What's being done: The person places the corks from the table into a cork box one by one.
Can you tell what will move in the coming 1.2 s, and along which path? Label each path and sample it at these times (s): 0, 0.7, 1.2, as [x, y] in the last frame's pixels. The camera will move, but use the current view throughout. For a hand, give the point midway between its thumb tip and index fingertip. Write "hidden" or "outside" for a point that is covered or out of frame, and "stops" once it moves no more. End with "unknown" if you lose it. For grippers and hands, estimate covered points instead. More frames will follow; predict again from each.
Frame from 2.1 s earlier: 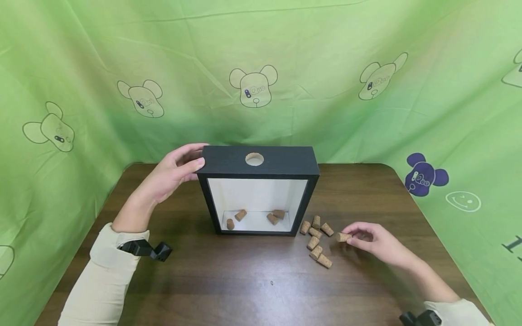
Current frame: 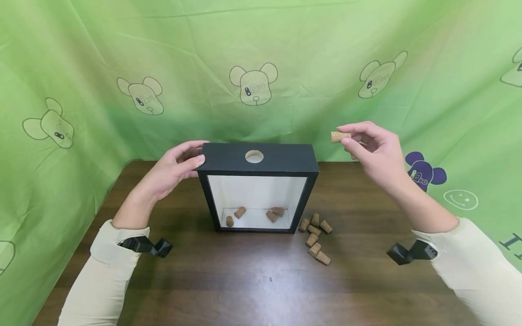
tan cork: [339, 137] [336, 132] [315, 129]
right hand: [354, 135] [352, 125] [329, 123]

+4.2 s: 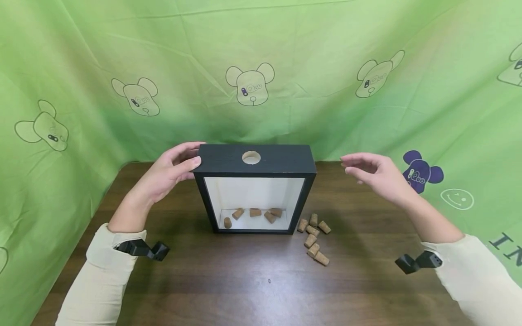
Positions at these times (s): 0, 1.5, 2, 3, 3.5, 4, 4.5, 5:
tan cork: [325, 227] [325, 227] [324, 227] [327, 220] [333, 210] [343, 193] [343, 175] [345, 159]
right hand: [357, 165] [345, 224] [338, 225] [341, 219] [347, 208] [356, 191] [356, 174] [358, 157]

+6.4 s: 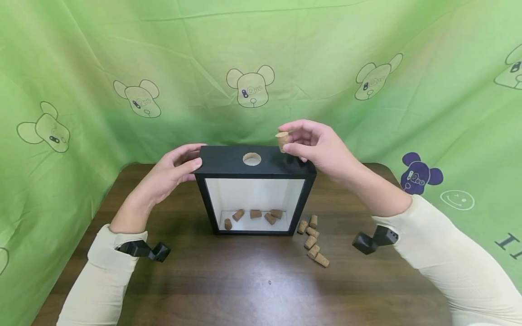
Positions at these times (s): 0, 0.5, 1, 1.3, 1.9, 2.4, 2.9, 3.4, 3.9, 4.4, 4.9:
tan cork: [283, 142] [275, 141] [255, 147] [253, 169] [250, 214] stops
right hand: [295, 140] [287, 141] [267, 147] [268, 150] [308, 146] [352, 167] [360, 204] [356, 236] [349, 256] [338, 257] [333, 257]

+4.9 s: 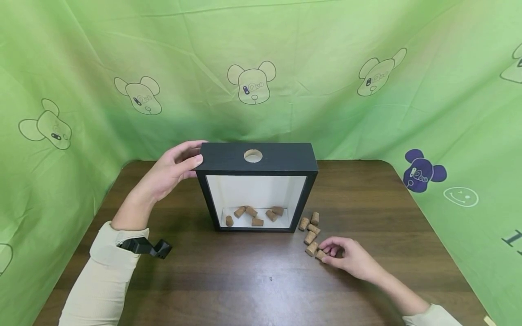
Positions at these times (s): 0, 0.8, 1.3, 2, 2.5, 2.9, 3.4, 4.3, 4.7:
tan cork: [321, 256] [323, 257] [331, 251] [355, 213] [366, 186] [363, 173] [344, 157] [305, 143] [283, 139]
right hand: [334, 254] [334, 256] [341, 249] [366, 211] [380, 184] [376, 170] [356, 152] [319, 138] [297, 135]

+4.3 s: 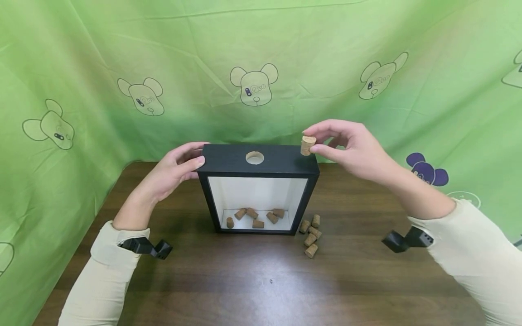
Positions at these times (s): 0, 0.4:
tan cork: [308, 146] [285, 142]
right hand: [321, 141] [299, 138]

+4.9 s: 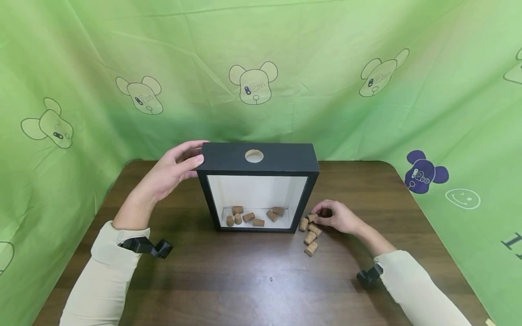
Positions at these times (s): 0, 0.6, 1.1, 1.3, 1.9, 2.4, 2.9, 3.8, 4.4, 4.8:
tan cork: [313, 217] [327, 215] [347, 201] [351, 197] [355, 172] [350, 156] [329, 144] [299, 134] [260, 146] [255, 153]
right hand: [328, 217] [343, 215] [360, 203] [365, 199] [372, 174] [367, 158] [343, 142] [310, 134] [274, 146] [270, 148]

